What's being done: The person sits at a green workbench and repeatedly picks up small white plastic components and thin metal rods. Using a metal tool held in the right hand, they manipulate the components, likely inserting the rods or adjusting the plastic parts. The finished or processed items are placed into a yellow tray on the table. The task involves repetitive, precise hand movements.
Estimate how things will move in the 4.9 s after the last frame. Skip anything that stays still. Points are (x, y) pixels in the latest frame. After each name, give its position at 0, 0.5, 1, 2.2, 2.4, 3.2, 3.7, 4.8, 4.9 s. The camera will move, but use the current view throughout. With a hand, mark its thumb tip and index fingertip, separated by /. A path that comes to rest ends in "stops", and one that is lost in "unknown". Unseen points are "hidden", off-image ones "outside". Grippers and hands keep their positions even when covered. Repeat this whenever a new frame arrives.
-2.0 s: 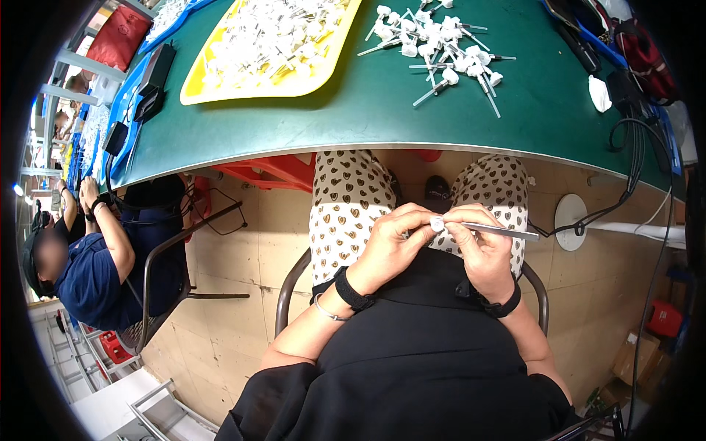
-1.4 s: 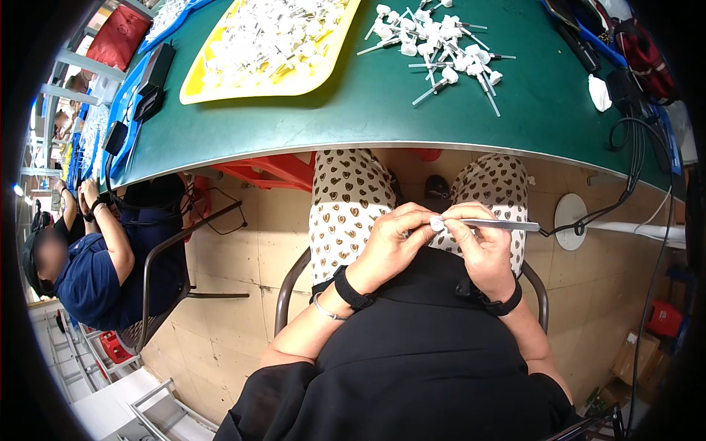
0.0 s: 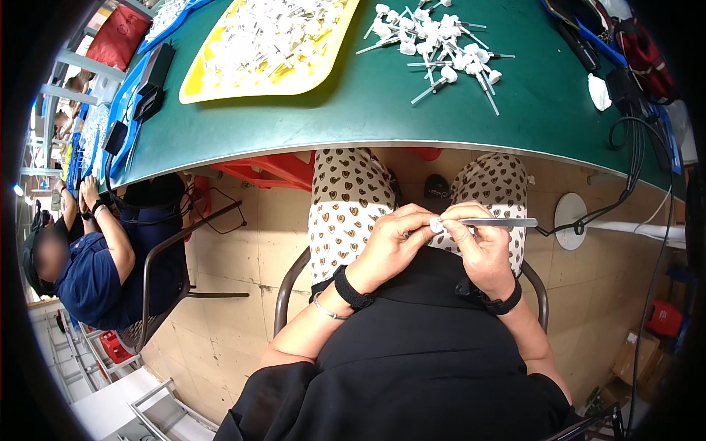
metal tweezers: (490, 222) (487, 227) (500, 216) (506, 213) (508, 213) (495, 231) stops
white plastic pump with tube: (443, 79) (443, 79) (443, 79) (442, 71) (424, 57) (439, 221) stops
left hand: (433, 231)/(439, 222) (432, 227)/(435, 220) (431, 226)/(438, 214) (437, 78)/(427, 69) (426, 76)/(416, 70) (438, 227)/(444, 214) stops
right hand: (447, 222)/(442, 220) (447, 223)/(445, 216) (466, 215)/(462, 202) (473, 210)/(469, 200) (475, 211)/(472, 199) (452, 226)/(450, 215) (451, 224)/(449, 215) (454, 222)/(451, 218) (451, 223)/(448, 221)

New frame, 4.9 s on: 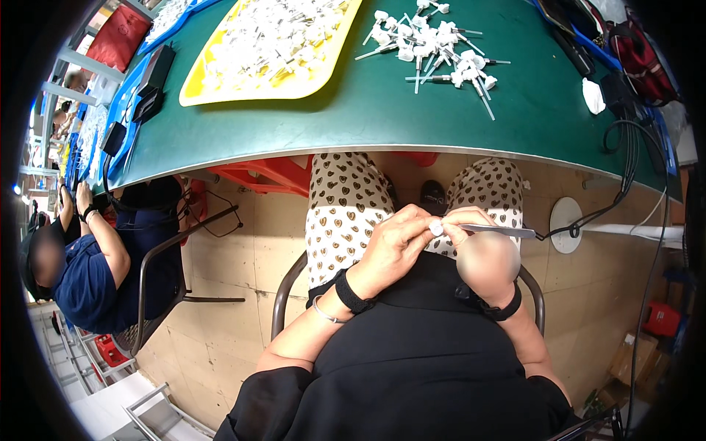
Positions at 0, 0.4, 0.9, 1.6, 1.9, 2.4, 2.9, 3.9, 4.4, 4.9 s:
metal tweezers: (490, 229) (494, 226) (488, 230) (495, 229) (516, 236) (493, 243) (490, 240) (494, 229) stops
right hand: (449, 226)/(445, 224) (453, 224)/(449, 222) (449, 226)/(446, 226) (455, 228)/(454, 217) (474, 224)/(477, 208) (447, 235)/(450, 222) (445, 233)/(444, 223) (452, 228)/(450, 220) stops

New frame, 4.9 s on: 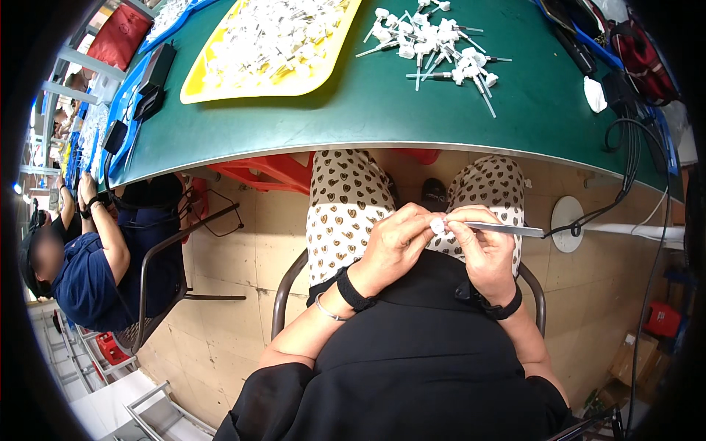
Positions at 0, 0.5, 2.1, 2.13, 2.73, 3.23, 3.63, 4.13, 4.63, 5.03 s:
left hand: (435, 229)/(443, 217) (433, 228)/(440, 217) (432, 228)/(441, 216) (432, 228)/(441, 216) (434, 230)/(439, 220) (435, 231)/(440, 220) (436, 230)/(441, 222) (431, 227)/(437, 212) (420, 223)/(424, 213) (420, 223)/(424, 211)

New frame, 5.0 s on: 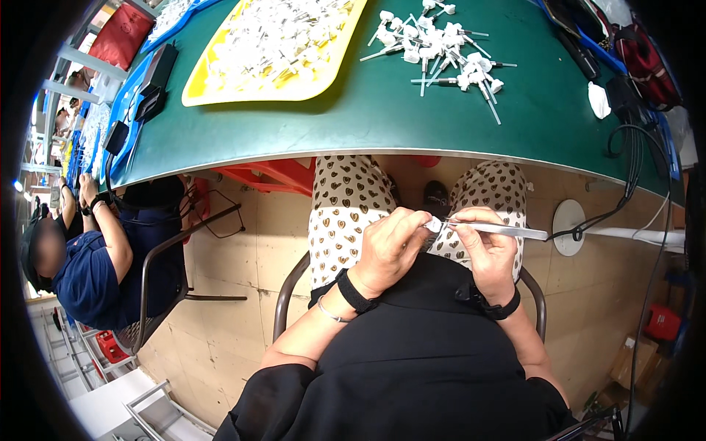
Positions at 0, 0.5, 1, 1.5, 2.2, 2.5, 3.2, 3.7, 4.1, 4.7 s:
metal tweezers: (496, 228) (495, 223) (489, 216) (499, 207) (508, 206) (502, 211) (504, 207) (502, 205) (489, 216) (485, 216)
white plastic pump with tube: (434, 225) (433, 229) (430, 229) (397, 165) hidden hidden hidden hidden hidden hidden
white plastic pump with tube: (453, 82) (453, 82) (453, 82) (453, 82) (453, 82) (453, 82) (438, 163) (426, 210) (428, 216) (431, 219)
left hand: (421, 228)/(425, 217) (420, 229)/(426, 224) (416, 228)/(423, 222) (386, 169)/(386, 154) (335, 110)/(326, 75) (416, 117)/(429, 101) (441, 93)/(436, 88) (426, 219)/(427, 210) (430, 225)/(425, 216) (430, 223)/(427, 215)
right hand: (457, 229)/(457, 219) (457, 223)/(457, 213) (455, 217)/(454, 206) (468, 208)/(465, 200) (474, 204)/(470, 195) (466, 210)/(464, 203) (478, 204)/(472, 199) (474, 206)/(468, 190) (453, 214)/(450, 203) (446, 216)/(443, 208)

